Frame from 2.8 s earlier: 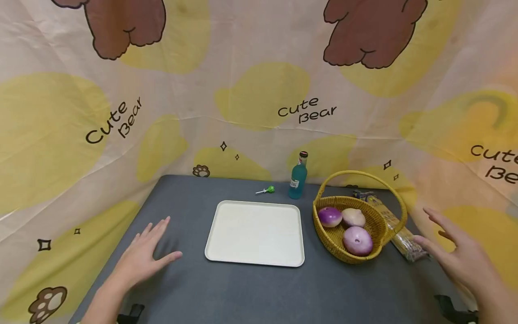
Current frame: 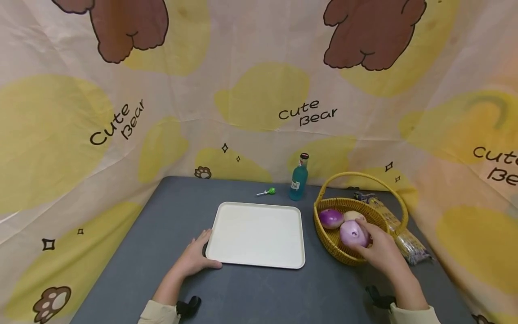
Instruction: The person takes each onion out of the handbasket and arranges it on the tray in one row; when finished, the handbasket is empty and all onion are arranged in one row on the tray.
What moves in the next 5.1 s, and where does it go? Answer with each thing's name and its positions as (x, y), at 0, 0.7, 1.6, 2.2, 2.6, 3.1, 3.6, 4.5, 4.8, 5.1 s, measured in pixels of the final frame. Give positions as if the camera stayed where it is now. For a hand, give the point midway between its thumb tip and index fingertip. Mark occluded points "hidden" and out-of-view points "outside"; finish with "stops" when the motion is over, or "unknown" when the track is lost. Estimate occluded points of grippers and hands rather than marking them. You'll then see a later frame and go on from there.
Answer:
large light purple onion: (354, 235) (340, 223) (316, 217) (301, 216) (288, 216) (274, 217) (262, 215) (244, 216) (239, 217) (235, 220)
right hand: (351, 233) (336, 221) (312, 216) (297, 215) (283, 215) (269, 216) (256, 213) (239, 214) (234, 214) (229, 216)

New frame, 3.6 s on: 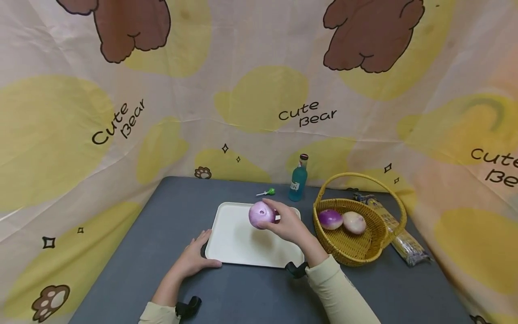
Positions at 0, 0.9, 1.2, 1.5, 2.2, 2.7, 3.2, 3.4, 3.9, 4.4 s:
large light purple onion: (261, 215) (243, 216) (238, 217) (235, 220) (230, 224) stops
right hand: (256, 212) (239, 213) (233, 214) (229, 216) (223, 222) (226, 220) (232, 214) (235, 212) (245, 206) (260, 202)

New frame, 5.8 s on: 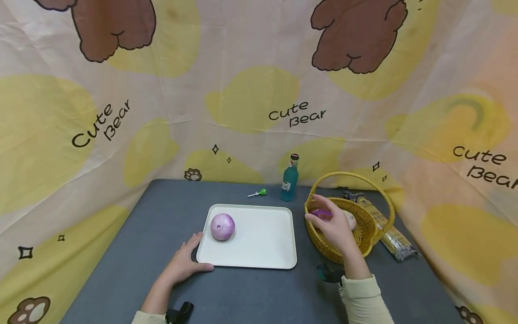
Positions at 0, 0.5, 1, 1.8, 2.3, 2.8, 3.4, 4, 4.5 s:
pale white onion: (349, 220) (349, 220) (344, 220) (344, 220) (343, 219) (345, 216) (342, 211) (323, 210) (311, 209)
right hand: (307, 206) (326, 207) (338, 206) (341, 215) (341, 216) (342, 212) (337, 208) (319, 207) (305, 207)

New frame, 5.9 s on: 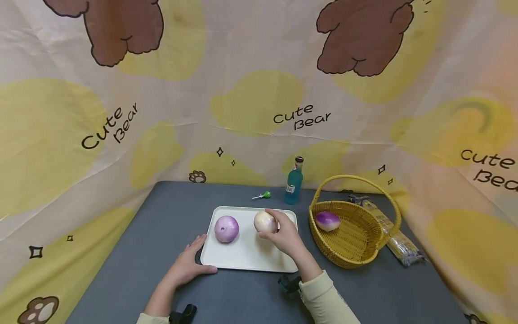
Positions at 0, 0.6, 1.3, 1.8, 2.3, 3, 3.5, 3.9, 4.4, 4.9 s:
pale white onion: (265, 222) (256, 228) stops
right hand: (259, 222) (248, 227) (247, 228) (252, 224) (261, 217) (284, 212) (309, 208) (325, 211) (328, 218) (329, 217)

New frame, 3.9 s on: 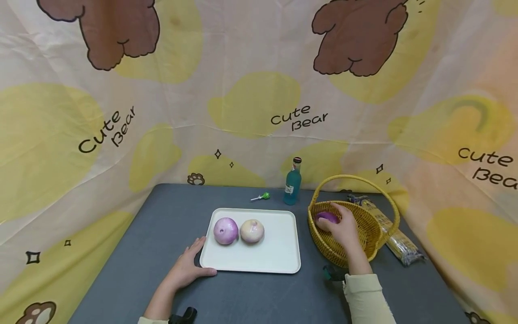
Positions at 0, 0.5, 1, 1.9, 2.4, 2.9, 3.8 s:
small dark purple onion: (326, 221) (330, 222) (332, 220) (321, 218) (303, 218) (288, 221) (280, 232)
right hand: (324, 211) (327, 218) (328, 217) (317, 214) (299, 216) (284, 218) (274, 229)

